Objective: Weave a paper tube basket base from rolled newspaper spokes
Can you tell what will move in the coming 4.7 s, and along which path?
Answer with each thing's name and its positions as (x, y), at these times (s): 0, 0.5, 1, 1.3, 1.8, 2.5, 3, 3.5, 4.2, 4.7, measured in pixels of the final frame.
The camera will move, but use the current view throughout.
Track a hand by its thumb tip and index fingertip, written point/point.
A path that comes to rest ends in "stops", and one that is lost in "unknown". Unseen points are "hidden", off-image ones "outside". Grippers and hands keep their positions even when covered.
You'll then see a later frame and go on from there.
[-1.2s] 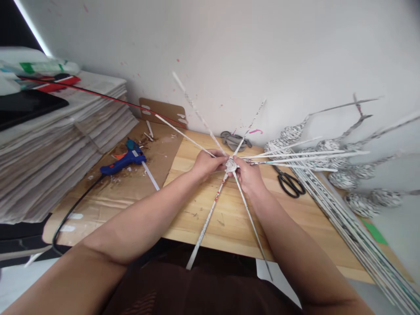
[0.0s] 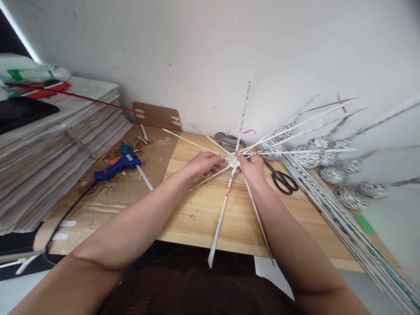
woven newspaper basket base with spokes: (234, 161) (232, 161) (225, 170) (224, 168) (223, 170) (222, 171) (222, 170) (223, 169) (222, 170) (220, 166)
left hand: (229, 155)/(226, 165) (223, 170)/(222, 168) (225, 166)/(221, 164) (226, 159)/(222, 159) (224, 165)/(221, 159) (225, 159)/(220, 161) (226, 159)/(222, 158) (226, 161)/(220, 159) (224, 161)/(222, 160) (225, 157)/(223, 157)
right hand: (235, 151)/(235, 156) (232, 153)/(232, 159) (222, 160)/(224, 164) (222, 160)/(224, 165) (221, 162)/(223, 163) (222, 162)/(225, 163) (222, 161)/(226, 161) (224, 158)/(227, 161) (222, 157)/(227, 164) (223, 157)/(226, 158)

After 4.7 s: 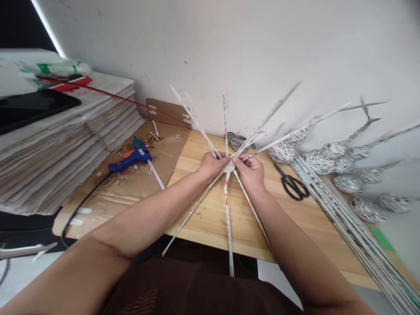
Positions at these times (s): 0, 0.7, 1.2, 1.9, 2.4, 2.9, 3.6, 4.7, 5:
woven newspaper basket base with spokes: (229, 166) (227, 166) (231, 166) (216, 149) (228, 162) (234, 165) (235, 167) (230, 160) (228, 168)
left hand: (235, 158)/(233, 158) (233, 157)/(230, 157) (238, 159)/(231, 158) (218, 143)/(212, 142) (232, 153)/(224, 152) (236, 156)/(231, 153) (232, 159)/(231, 160) (229, 156)/(225, 153) (230, 164)/(229, 161)
right hand: (233, 158)/(236, 159) (231, 160)/(231, 157) (240, 153)/(237, 161) (223, 165)/(219, 167) (230, 156)/(232, 161) (235, 154)/(234, 157) unknown

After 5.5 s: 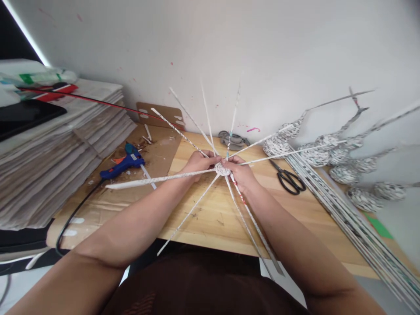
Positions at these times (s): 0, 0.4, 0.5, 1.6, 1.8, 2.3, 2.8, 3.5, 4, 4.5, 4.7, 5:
left hand: (225, 159)/(218, 161) (224, 158)/(217, 160) (224, 158)/(217, 160) (225, 157)/(221, 153) (224, 161)/(219, 158) (223, 163)/(222, 159) (221, 164)/(221, 161) (225, 163)/(220, 160) (225, 164)/(225, 162) (224, 163)/(220, 159) (226, 164)/(222, 162) (225, 163)/(222, 164)

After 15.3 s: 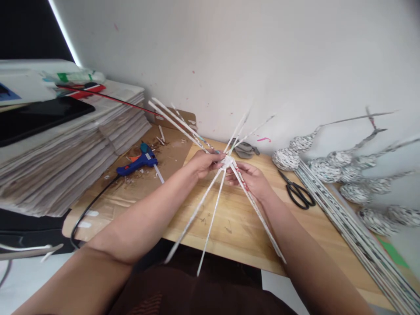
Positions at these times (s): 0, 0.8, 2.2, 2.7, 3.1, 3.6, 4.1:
woven newspaper basket base with spokes: (228, 162) (236, 173) (238, 174) (236, 174) stops
left hand: (227, 156)/(225, 154) (239, 163)/(233, 164) (240, 168)/(233, 166) (237, 167)/(232, 166) (239, 169)/(233, 168) (237, 170)/(232, 167) (234, 170)/(232, 167)
right hand: (234, 170)/(230, 163) (239, 161)/(237, 165) (238, 164)/(239, 167) (237, 164)/(238, 166) stops

